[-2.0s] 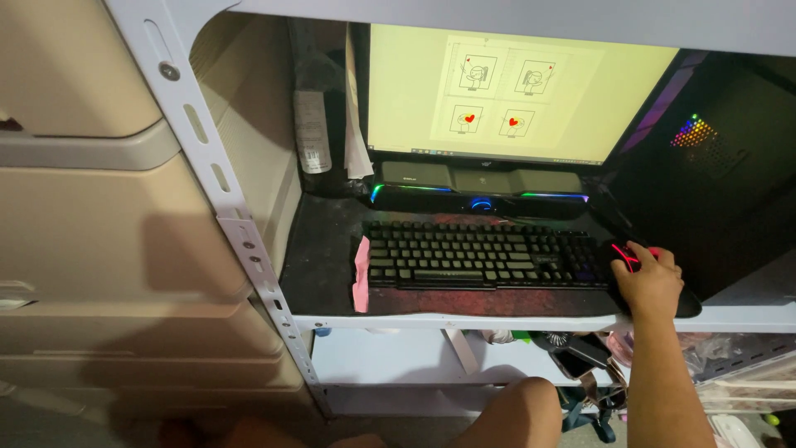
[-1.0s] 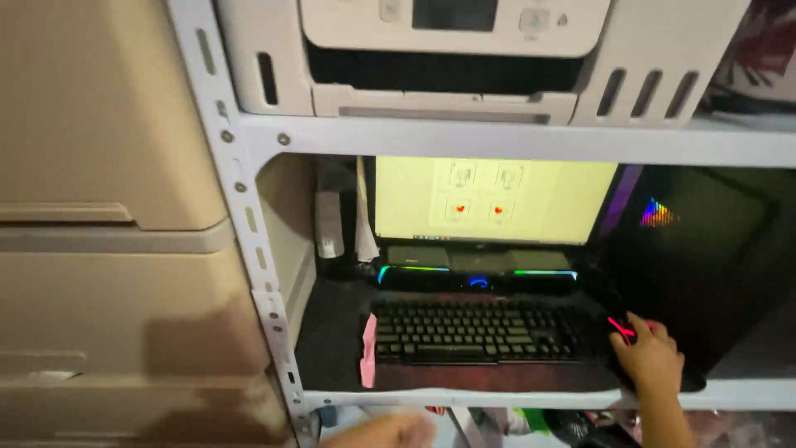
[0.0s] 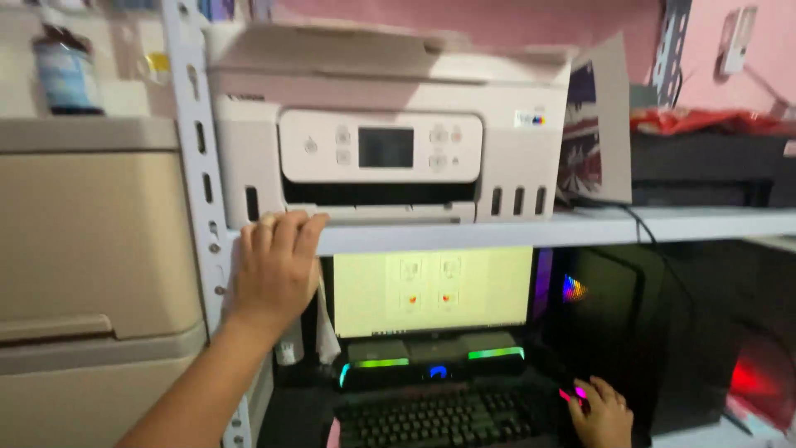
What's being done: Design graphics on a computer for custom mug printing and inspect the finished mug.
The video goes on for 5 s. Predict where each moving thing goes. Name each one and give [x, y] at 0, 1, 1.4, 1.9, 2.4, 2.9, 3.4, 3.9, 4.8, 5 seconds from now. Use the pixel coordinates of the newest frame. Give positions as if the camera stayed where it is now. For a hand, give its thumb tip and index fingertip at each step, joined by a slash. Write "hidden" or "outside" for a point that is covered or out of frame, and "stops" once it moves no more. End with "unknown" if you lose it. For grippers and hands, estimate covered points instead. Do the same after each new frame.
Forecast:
black computer mouse with glowing lines: [578, 399] [561, 428] [561, 428] [561, 428] [592, 431] stops
pink paper strip: [333, 436] [333, 436] [333, 436] [333, 436] [333, 436] [333, 436] [333, 436] outside outside outside
left hand: [298, 242]/[322, 217] [295, 217]/[304, 219] [300, 221]/[303, 231] [284, 257]/[309, 233] [325, 445]/[304, 425] outside/[309, 442] outside/[317, 447] outside outside outside
right hand: [571, 398]/[577, 377] [569, 211]/[566, 214] [568, 222]/[562, 220] [591, 234]/[582, 223] [582, 433]/[588, 412] [587, 434]/[597, 414] stops

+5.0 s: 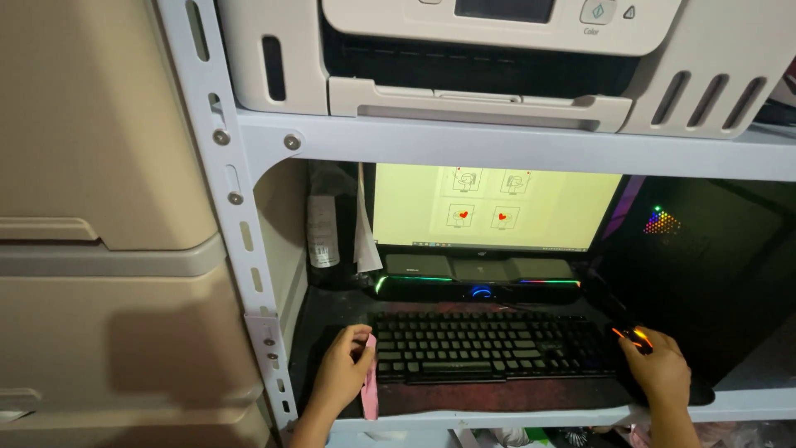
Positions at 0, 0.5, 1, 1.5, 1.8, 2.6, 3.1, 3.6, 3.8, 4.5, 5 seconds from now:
pink paper strip: [371, 377] [366, 367] [357, 354] [353, 360] [354, 356] [352, 344] [354, 342] [354, 334] [353, 330] [360, 331] [351, 326]
left hand: [369, 346]/[371, 331] [360, 350]/[367, 330] [347, 342]/[347, 328] [341, 339]/[335, 318] [341, 336]/[330, 319] [331, 349]/[334, 334] [343, 349]/[335, 327] [348, 341]/[331, 331] [346, 339]/[332, 332] [334, 348]/[339, 336] [345, 334]/[328, 323]

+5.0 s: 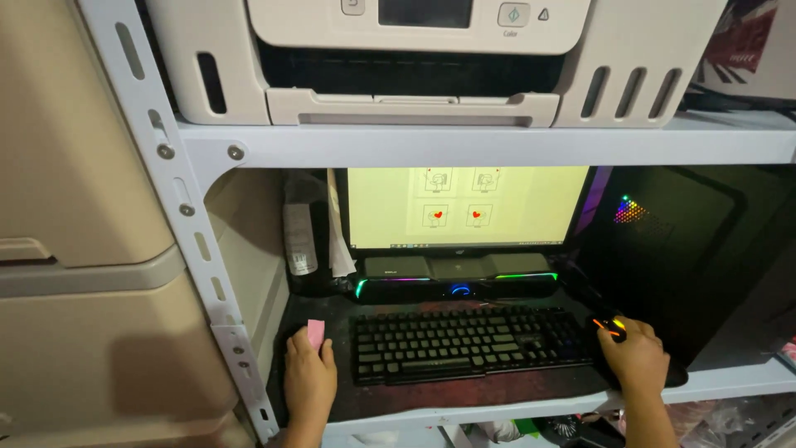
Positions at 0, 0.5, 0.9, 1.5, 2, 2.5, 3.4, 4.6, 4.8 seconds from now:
pink paper strip: [316, 333] [320, 332] [322, 336] [326, 337] [335, 340] [337, 335] [337, 337] [329, 338] [328, 336]
right hand: [601, 330]/[615, 318] [601, 333]/[607, 318] [601, 335]/[608, 319] [599, 336]/[606, 318] [611, 340]/[636, 316] outside outside [672, 418]/[668, 393] [599, 346]/[610, 323]

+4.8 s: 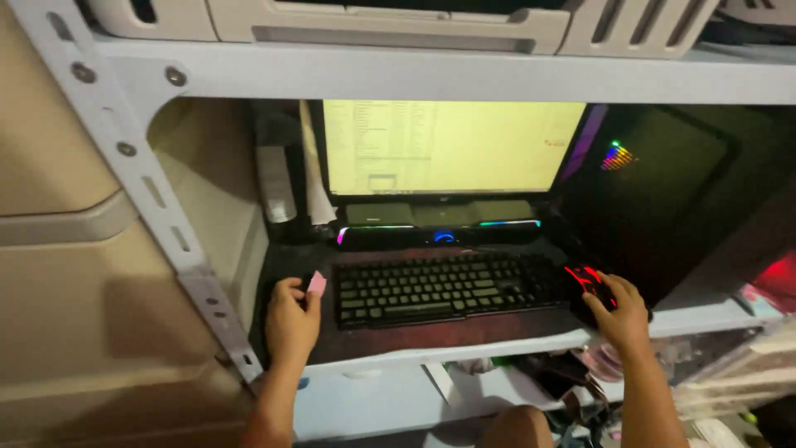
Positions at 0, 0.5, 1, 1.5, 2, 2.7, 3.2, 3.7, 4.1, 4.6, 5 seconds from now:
right hand: [586, 294]/[599, 272] [578, 293]/[582, 268] [581, 293]/[585, 271] [582, 292]/[586, 272] [582, 295]/[586, 270] [580, 292]/[586, 268] [580, 292]/[586, 268] [580, 293]/[589, 271] [581, 293]/[587, 270] [579, 291]/[583, 270] [579, 292]/[586, 264]

